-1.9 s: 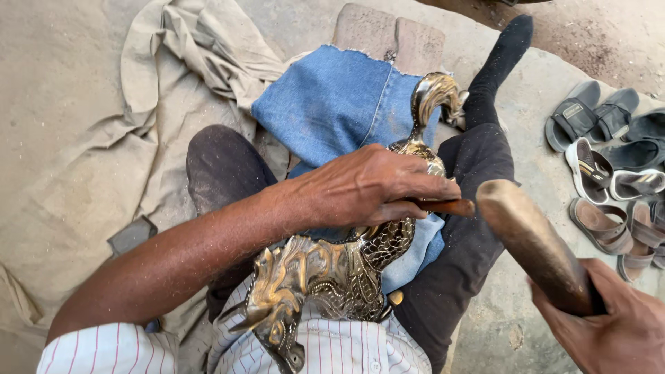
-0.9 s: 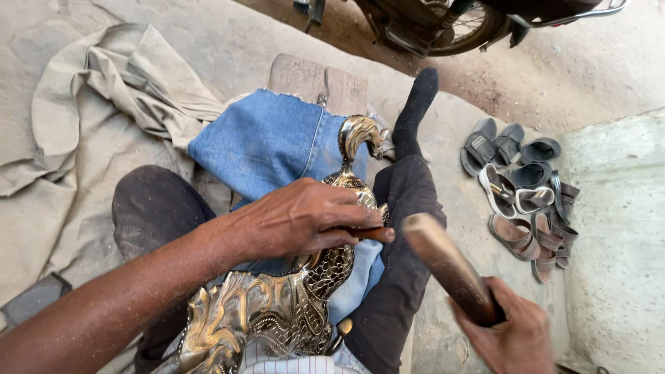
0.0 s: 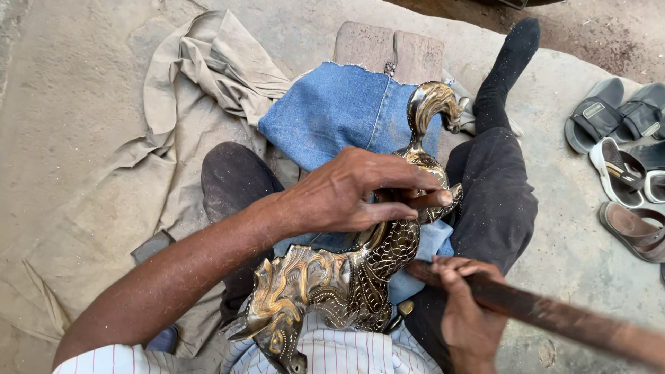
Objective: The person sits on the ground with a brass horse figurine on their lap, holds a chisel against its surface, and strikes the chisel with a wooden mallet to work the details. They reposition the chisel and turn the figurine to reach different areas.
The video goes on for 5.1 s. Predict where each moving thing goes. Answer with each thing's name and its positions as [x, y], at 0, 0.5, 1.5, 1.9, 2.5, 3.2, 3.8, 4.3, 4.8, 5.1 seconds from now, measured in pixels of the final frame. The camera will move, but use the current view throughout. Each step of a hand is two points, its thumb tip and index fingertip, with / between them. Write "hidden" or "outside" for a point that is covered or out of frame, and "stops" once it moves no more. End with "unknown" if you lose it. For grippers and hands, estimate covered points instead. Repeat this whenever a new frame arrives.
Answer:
wooden mallet: [540, 314] [632, 308] [652, 307] outside outside [574, 247] [639, 268] outside outside [602, 241]
small chisel: [428, 201] [447, 208] stops
left hand: [415, 221]/[442, 188] [431, 225]/[462, 192] [432, 229]/[467, 192] [430, 223]/[471, 191] [433, 229]/[469, 192] [433, 225]/[466, 190] [432, 226]/[471, 193] [435, 236]/[467, 197] [433, 233]/[464, 193] [432, 235]/[467, 198]
right hand: [448, 274]/[463, 270] [551, 300]/[571, 291] [587, 279]/[606, 252] [595, 285]/[620, 268] [600, 291]/[625, 266] [610, 284]/[625, 295] [617, 306]/[631, 280] [597, 296]/[620, 288] [613, 299]/[648, 286] [609, 297]/[625, 282]

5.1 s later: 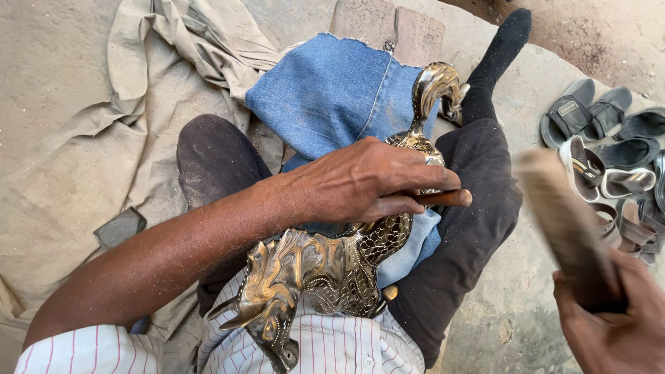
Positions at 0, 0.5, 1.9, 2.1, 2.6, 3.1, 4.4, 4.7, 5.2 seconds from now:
wooden mallet: [569, 231] [623, 270] [484, 303] [470, 290] [497, 239] [514, 248] [499, 227] [456, 225] [532, 269]
small chisel: [443, 198] [426, 170] [422, 152] [422, 153] [424, 161] [424, 158] [427, 173] [424, 169] [429, 173]
brass horse figurine: [353, 258] [353, 258] [359, 247] [358, 240] [362, 248] stops
left hand: [422, 221]/[460, 186] [424, 195]/[452, 160] [408, 183]/[439, 140] [401, 180]/[439, 147] [408, 184]/[443, 154] [413, 184]/[436, 150] [405, 184]/[440, 160] [406, 188]/[441, 161] [410, 190]/[447, 166]
right hand: [570, 282]/[586, 269] [544, 284]/[568, 279] [398, 250]/[414, 250] [396, 248]/[412, 248] [440, 283]/[464, 250] [449, 286]/[476, 266] [459, 276]/[488, 258] [451, 289]/[472, 275] [476, 263]/[488, 271]

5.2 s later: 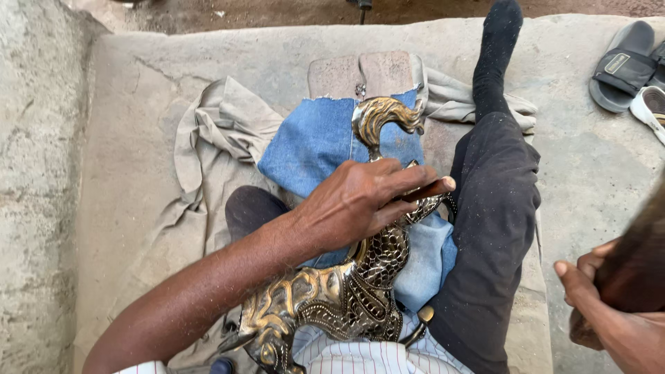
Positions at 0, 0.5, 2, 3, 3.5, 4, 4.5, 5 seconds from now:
wooden mallet: [634, 265] [581, 216] [560, 223] [643, 239] [537, 235] [648, 248] [540, 244] [560, 240]
small chisel: [428, 190] [430, 190] [423, 192] [427, 199] [427, 198] [429, 199] [416, 197] [402, 192]
left hand: [416, 210]/[442, 179] [418, 206]/[439, 175] [409, 212]/[434, 177] [411, 218]/[439, 187] [412, 217]/[434, 184] [415, 220]/[442, 187] [405, 213]/[431, 184] [400, 220]/[414, 177]
right hand: [556, 270]/[575, 277] [543, 282]/[571, 268] [523, 284]/[561, 260] [536, 292]/[565, 275] [542, 293]/[569, 276] [537, 293]/[564, 287] [502, 293]/[526, 276] [522, 307]/[541, 265]

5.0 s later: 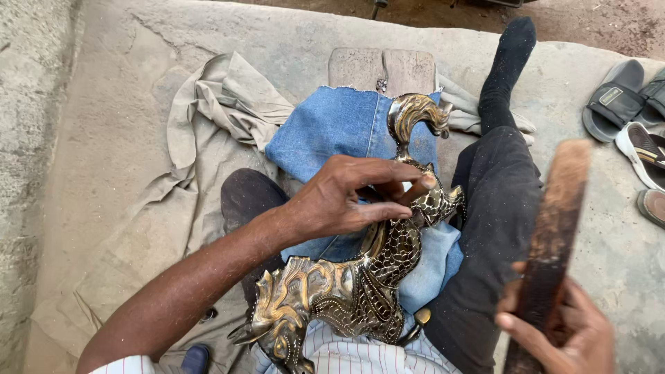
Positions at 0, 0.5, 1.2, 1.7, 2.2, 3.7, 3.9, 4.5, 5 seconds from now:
wooden mallet: [548, 255] [589, 253] [616, 270] [550, 244] [572, 230] outside [620, 141] [646, 125] outside
small chisel: [414, 192] [431, 208] [360, 192] [306, 289] [431, 146] [462, 149] [462, 149] [454, 146] [461, 142]
left hand: [407, 220]/[429, 178] [419, 229]/[442, 191] [363, 224]/[365, 178] [323, 314]/[320, 276] [425, 177]/[439, 129] [446, 177]/[468, 134] [448, 180]/[469, 135] [441, 177]/[463, 127] [446, 172]/[469, 123]
right hand: [506, 315]/[526, 276] [574, 306]/[601, 266] [535, 297]/[561, 273] [502, 271]/[517, 239] [520, 272]/[542, 242] [598, 207]/[616, 173] [605, 211]/[615, 178] [608, 207]/[627, 175] [601, 203]/[630, 175]

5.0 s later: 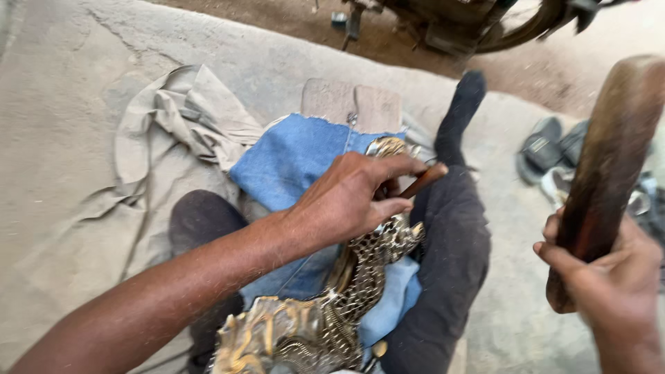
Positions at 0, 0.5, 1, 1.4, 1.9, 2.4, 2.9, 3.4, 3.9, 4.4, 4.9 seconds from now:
wooden mallet: [607, 182] [568, 178] [572, 156] [566, 160] [591, 178] [550, 167] [566, 173] [516, 190] [606, 161] [552, 173] [565, 187]
small chisel: [422, 182] [411, 170] [415, 175] [419, 176] [418, 179] [421, 177] [417, 177] [418, 177] [421, 176] stops
left hand: [407, 209]/[430, 166] [403, 199]/[411, 158] [407, 202]/[417, 161] [411, 204]/[425, 159] [407, 206]/[422, 165] [411, 204]/[425, 160] [407, 205]/[422, 161] [408, 205]/[424, 161] stops
right hand: [536, 243]/[558, 220] [531, 243]/[544, 210] [528, 220]/[539, 183] [530, 238]/[543, 204] [535, 217]/[558, 185] [539, 242]/[549, 207] [542, 230]/[555, 193] [536, 251]/[539, 227] [548, 224]/[566, 190] [544, 242]/[553, 209] [545, 251]/[550, 219]

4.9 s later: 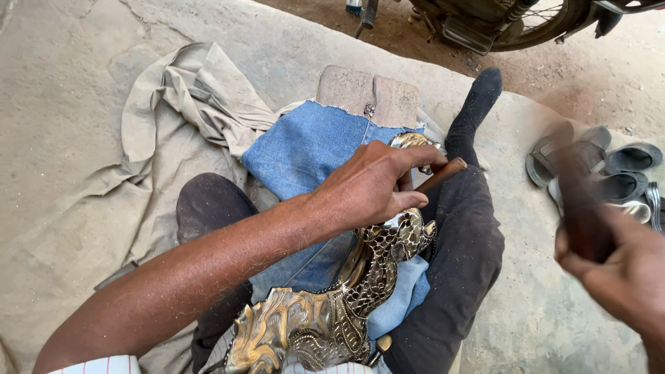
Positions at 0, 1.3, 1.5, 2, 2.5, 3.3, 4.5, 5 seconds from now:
wooden mallet: [577, 192] [616, 206] [608, 190] [621, 202] [557, 173] [534, 178] [465, 289] [571, 256]
small chisel: [439, 177] [443, 182] [434, 174] [438, 176] [429, 173] [429, 176] [373, 170] [416, 169]
left hand: [424, 205]/[444, 161] [429, 209]/[450, 168] [423, 201]/[439, 162] [425, 204]/[445, 161] [417, 199]/[432, 159] [421, 202]/[432, 164] [370, 203]/[376, 167] [407, 198]/[421, 157]
right hand: [550, 254]/[558, 224] [549, 252]/[568, 232] [551, 253]/[565, 239] [558, 234]/[589, 206] [545, 239]/[557, 199] [551, 252]/[554, 225] [431, 305]/[437, 293] [509, 287]/[532, 266]

